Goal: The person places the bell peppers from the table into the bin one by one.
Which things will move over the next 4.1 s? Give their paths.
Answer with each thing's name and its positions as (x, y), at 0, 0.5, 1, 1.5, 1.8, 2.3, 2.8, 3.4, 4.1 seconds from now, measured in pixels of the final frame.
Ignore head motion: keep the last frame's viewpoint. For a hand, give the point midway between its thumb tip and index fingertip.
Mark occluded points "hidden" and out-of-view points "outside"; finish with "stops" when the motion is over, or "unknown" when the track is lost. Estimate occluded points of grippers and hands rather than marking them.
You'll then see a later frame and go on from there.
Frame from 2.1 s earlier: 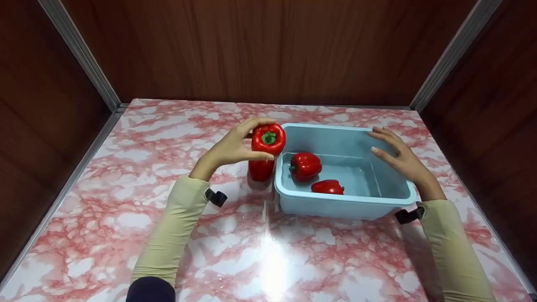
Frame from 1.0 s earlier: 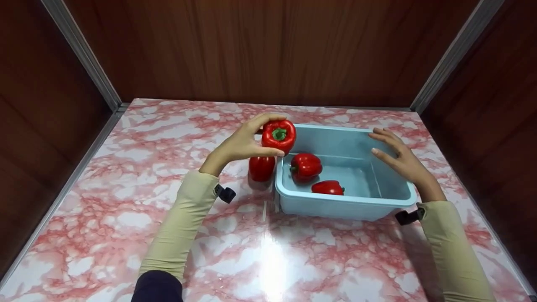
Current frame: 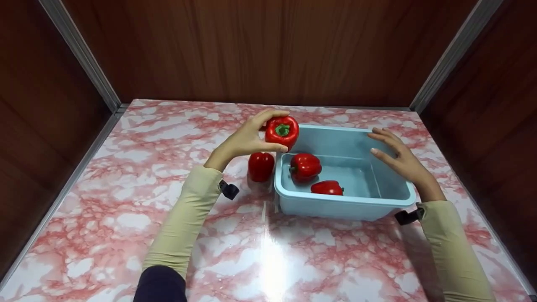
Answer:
red bell pepper: (282, 133) (284, 133) (289, 132) (294, 129) (297, 128) (300, 128) (305, 128) (308, 127) (300, 183)
left hand: (291, 129) (294, 129) (299, 128) (304, 126) (307, 125) (311, 124) (315, 125) (317, 124) (312, 121)

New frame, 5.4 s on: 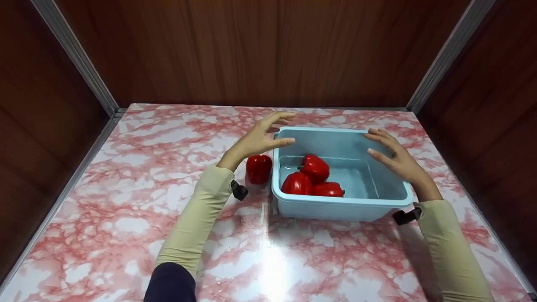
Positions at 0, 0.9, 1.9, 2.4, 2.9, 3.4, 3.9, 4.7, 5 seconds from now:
left hand: (298, 126) (289, 131) (283, 137) (281, 138) (278, 140) (276, 143) (274, 147) (271, 150) (271, 151)

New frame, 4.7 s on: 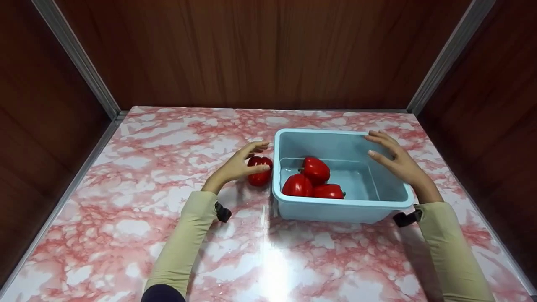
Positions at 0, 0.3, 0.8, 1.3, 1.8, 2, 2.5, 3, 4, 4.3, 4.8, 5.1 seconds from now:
left hand: (272, 152) (272, 153) (273, 154) (272, 155) (271, 158) (270, 158) (270, 160) (270, 162) (268, 165) stops

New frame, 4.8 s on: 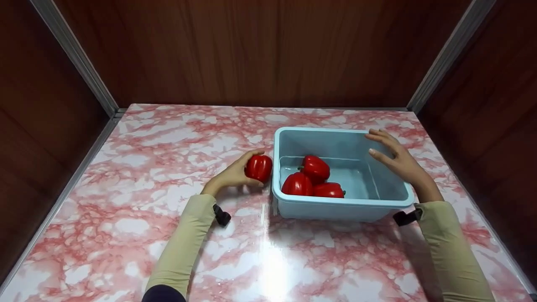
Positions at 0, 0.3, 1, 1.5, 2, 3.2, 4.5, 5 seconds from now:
red bell pepper: (259, 169) (258, 169) (257, 167) (256, 164) (256, 161) (254, 156) (254, 153) (253, 150)
left hand: (268, 165) (267, 165) (265, 164) (265, 161) (264, 158) (262, 154) (262, 151) (262, 148)

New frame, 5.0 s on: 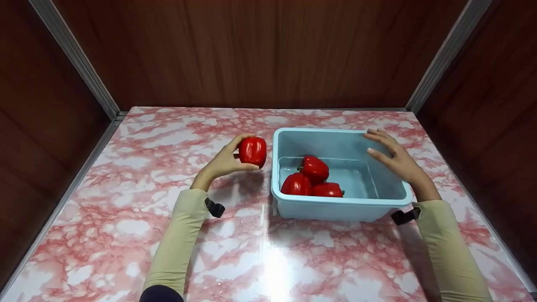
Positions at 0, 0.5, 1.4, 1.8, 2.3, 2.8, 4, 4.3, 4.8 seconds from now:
red bell pepper: (253, 151) (252, 149) (251, 146) (252, 145) (255, 143) (256, 139) (260, 136) stops
left hand: (261, 148) (259, 146) (260, 142) (260, 141) (263, 138) (263, 135) (268, 133) stops

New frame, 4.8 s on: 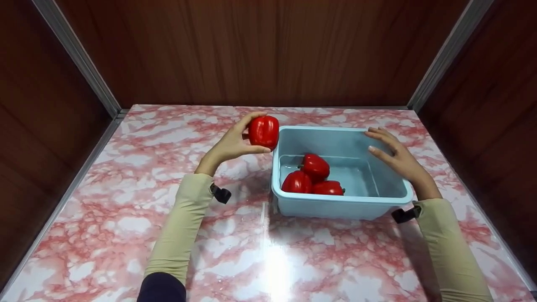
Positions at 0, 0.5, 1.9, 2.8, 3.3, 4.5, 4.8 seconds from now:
red bell pepper: (263, 133) (269, 133) (276, 133) (283, 133) (285, 133) (291, 131) (293, 131)
left hand: (272, 129) (277, 128) (285, 130) (291, 129) (293, 129) (299, 127) (300, 127)

